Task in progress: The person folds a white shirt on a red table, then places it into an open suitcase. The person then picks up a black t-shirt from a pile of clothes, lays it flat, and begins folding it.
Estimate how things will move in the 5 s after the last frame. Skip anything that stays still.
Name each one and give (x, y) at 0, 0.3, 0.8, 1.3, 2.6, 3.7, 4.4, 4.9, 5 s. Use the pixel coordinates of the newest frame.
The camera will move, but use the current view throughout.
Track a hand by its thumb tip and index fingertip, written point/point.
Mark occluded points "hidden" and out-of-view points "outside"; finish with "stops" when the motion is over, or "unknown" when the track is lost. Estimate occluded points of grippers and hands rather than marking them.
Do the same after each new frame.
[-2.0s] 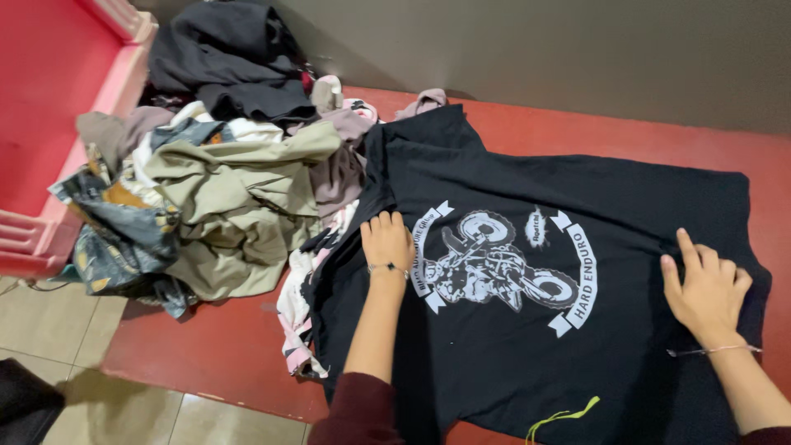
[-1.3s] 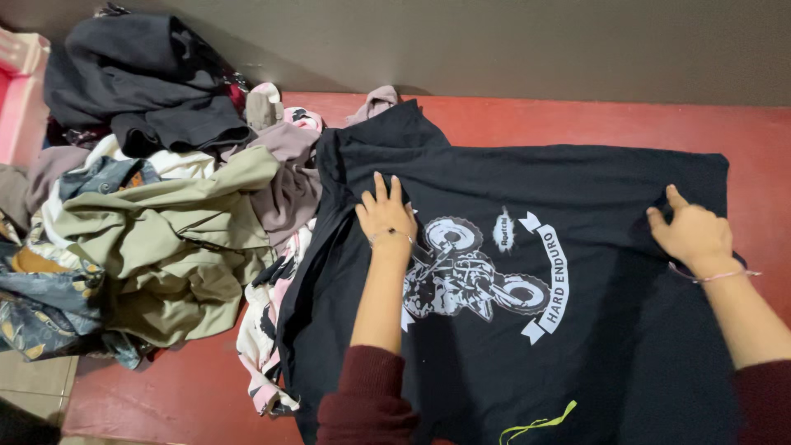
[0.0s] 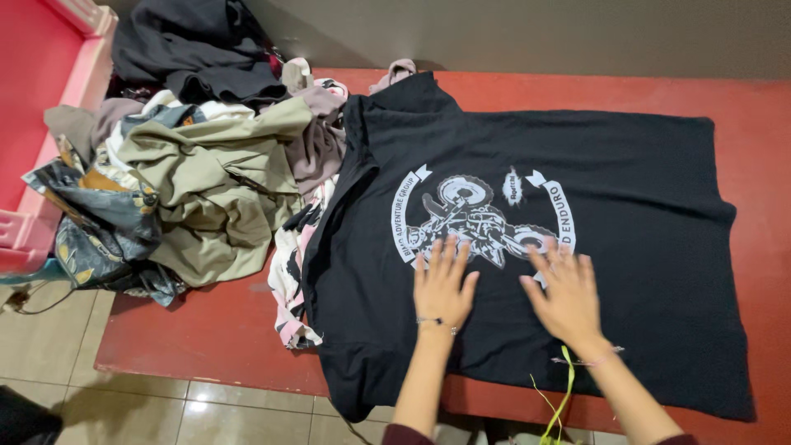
black t-shirt with motorcycle print: (519, 247) (513, 250) (515, 255) (516, 249) (515, 243) (523, 269) (526, 275) (514, 276) (510, 275)
left hand: (475, 272)/(464, 240) (394, 288)/(374, 259) (428, 294)/(408, 264) (441, 294)/(422, 263) unknown
right hand: (524, 280)/(531, 247) (640, 296)/(659, 265) (624, 297)/(658, 266) (633, 328)/(650, 290) (577, 301)/(598, 274) (625, 264)/(645, 230) (638, 260)/(640, 248) (571, 235)/(578, 204) (601, 226)/(613, 196)

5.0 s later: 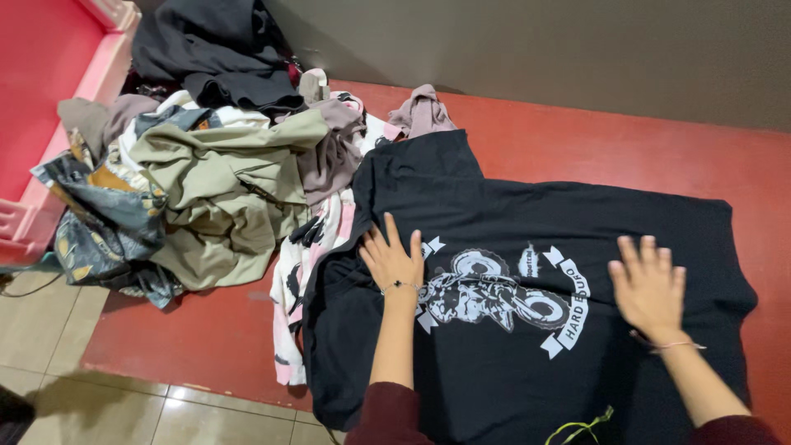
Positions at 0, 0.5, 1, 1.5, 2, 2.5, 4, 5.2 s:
black t-shirt with motorcycle print: (519, 309) (534, 303) (535, 324) (536, 307) (589, 96) (555, 205) (574, 273) (562, 270)
left hand: (418, 233)/(387, 212) (418, 195)/(432, 156) (431, 262)/(427, 219) (424, 237)/(413, 215) (421, 122)/(409, 74) (393, 261)/(381, 236) (395, 313)/(386, 287) (416, 325)/(400, 297)
right hand: (615, 266)/(629, 237) (640, 244)/(630, 195) (633, 292)/(632, 254) (663, 255)/(658, 238) (762, 181)/outside (660, 317)/(657, 301) (641, 350)/(656, 320) (561, 335)/(569, 300)

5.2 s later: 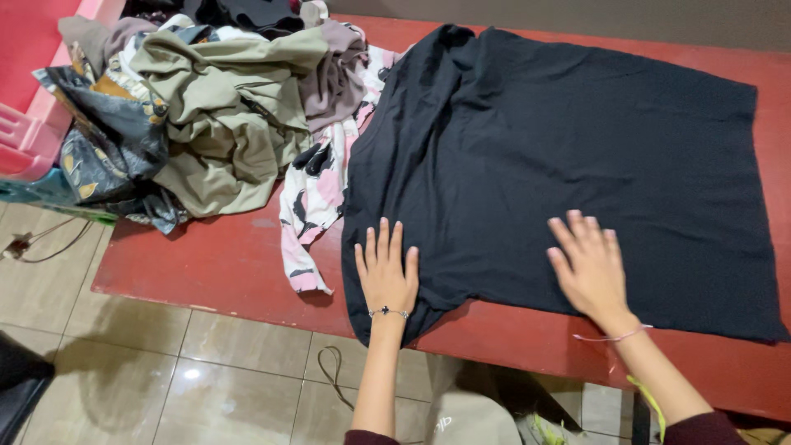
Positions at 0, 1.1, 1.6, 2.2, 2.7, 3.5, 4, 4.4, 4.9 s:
black t-shirt with motorcycle print: (550, 183) (562, 178) (565, 182) (565, 199) (564, 200) (563, 205) (562, 185) (548, 193) (539, 212)
mauve garment: (335, 77) (335, 77) (335, 77) (335, 77) (335, 77) (343, 54) (335, 52) stops
left hand: (411, 247)/(395, 221) (480, 206)/(464, 176) (431, 214)/(407, 186) (369, 190)/(352, 171) (364, 159)/(352, 132) (380, 49)/(354, 33) (373, 53)/(366, 50) (426, 99)/(414, 70) (427, 136)/(426, 126)
right hand: (551, 251)/(559, 218) (561, 243)/(574, 209) (645, 247)/(677, 219) (648, 225)/(662, 196) (659, 193)/(670, 179) (653, 178)/(666, 164) (661, 180)/(675, 166) (643, 155)/(643, 118) (631, 152)/(636, 109)

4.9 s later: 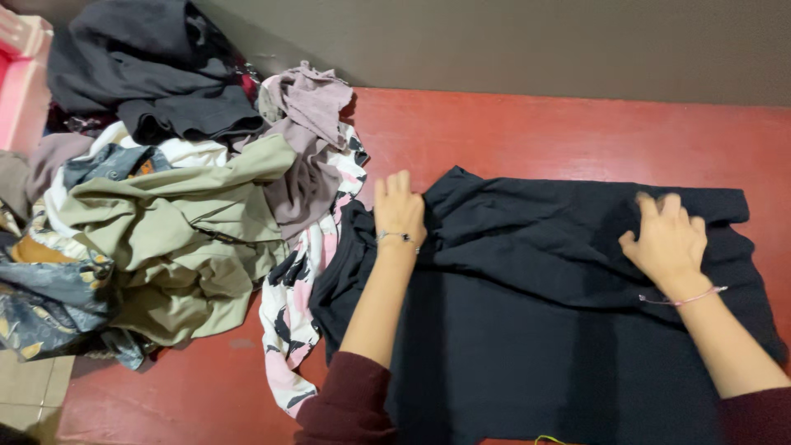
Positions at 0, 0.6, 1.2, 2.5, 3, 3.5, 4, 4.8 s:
black t-shirt with motorcycle print: (538, 303) (537, 315) (539, 284) (542, 280) (544, 275) (544, 279) (530, 276) (536, 273)
left hand: (413, 216)/(411, 204) (430, 244)/(428, 231) (442, 171)/(412, 122) (434, 221)/(417, 192) (365, 152)/(349, 144) (456, 261)/(429, 227) (439, 249)/(411, 217) (405, 350)/(375, 320)
right hand: (628, 236)/(633, 192) (670, 256)/(649, 235) (653, 204)/(710, 150) (655, 252)/(686, 233) (712, 176)/(728, 167) (598, 262)/(610, 227) (680, 275)/(710, 252) (672, 371)/(703, 344)

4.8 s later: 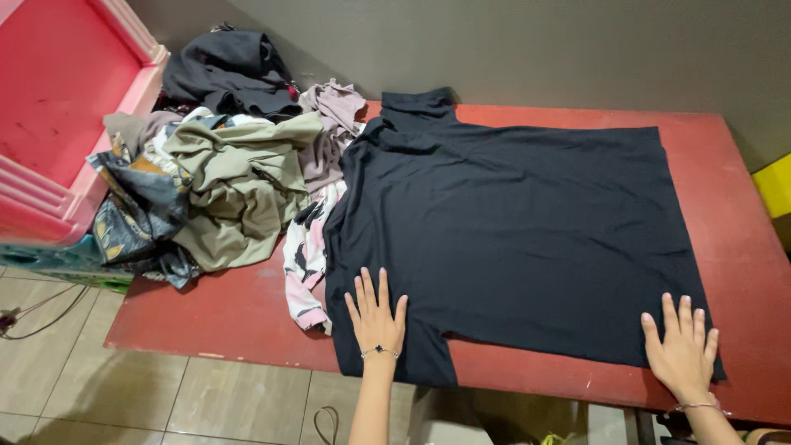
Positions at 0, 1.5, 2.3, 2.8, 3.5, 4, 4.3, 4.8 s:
left hand: (408, 296)/(384, 267) (449, 308)/(435, 279) (447, 308)/(435, 280) (448, 309)/(436, 281) (447, 308)/(434, 280) (446, 304)/(426, 276) (403, 304)/(384, 275) (408, 351)/(416, 329)
right hand: (644, 320)/(668, 296) (628, 306)/(646, 278) (602, 302)/(617, 271) (554, 292)/(575, 266) (637, 299)/(661, 278) (583, 300)/(595, 270) (662, 329)/(671, 302) (668, 357)/(668, 339)

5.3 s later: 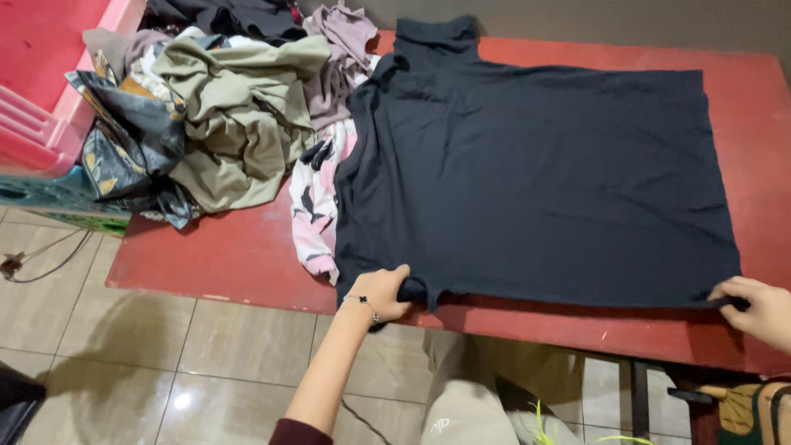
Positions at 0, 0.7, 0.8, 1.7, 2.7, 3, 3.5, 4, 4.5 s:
black t-shirt with motorcycle print: (531, 183) (532, 160) (535, 153) (538, 156) (540, 149) (534, 150) (540, 150) (536, 151) (530, 157)
left hand: (408, 302)/(400, 277) (368, 177)/(358, 171) (364, 168)/(356, 161) (354, 180)/(347, 173) (369, 146)/(365, 147) (390, 170)/(381, 149) (419, 192)/(410, 164) (341, 184)/(336, 181) (334, 189)/(326, 189)
right hand: (718, 300)/(711, 291) (731, 194)/(738, 199) (736, 189)/(742, 193) (721, 195)/(731, 207) (450, 180)/(442, 153) (442, 181)/(447, 137) (588, 205)/(604, 176) (631, 215)/(653, 192) (642, 219)/(665, 196)

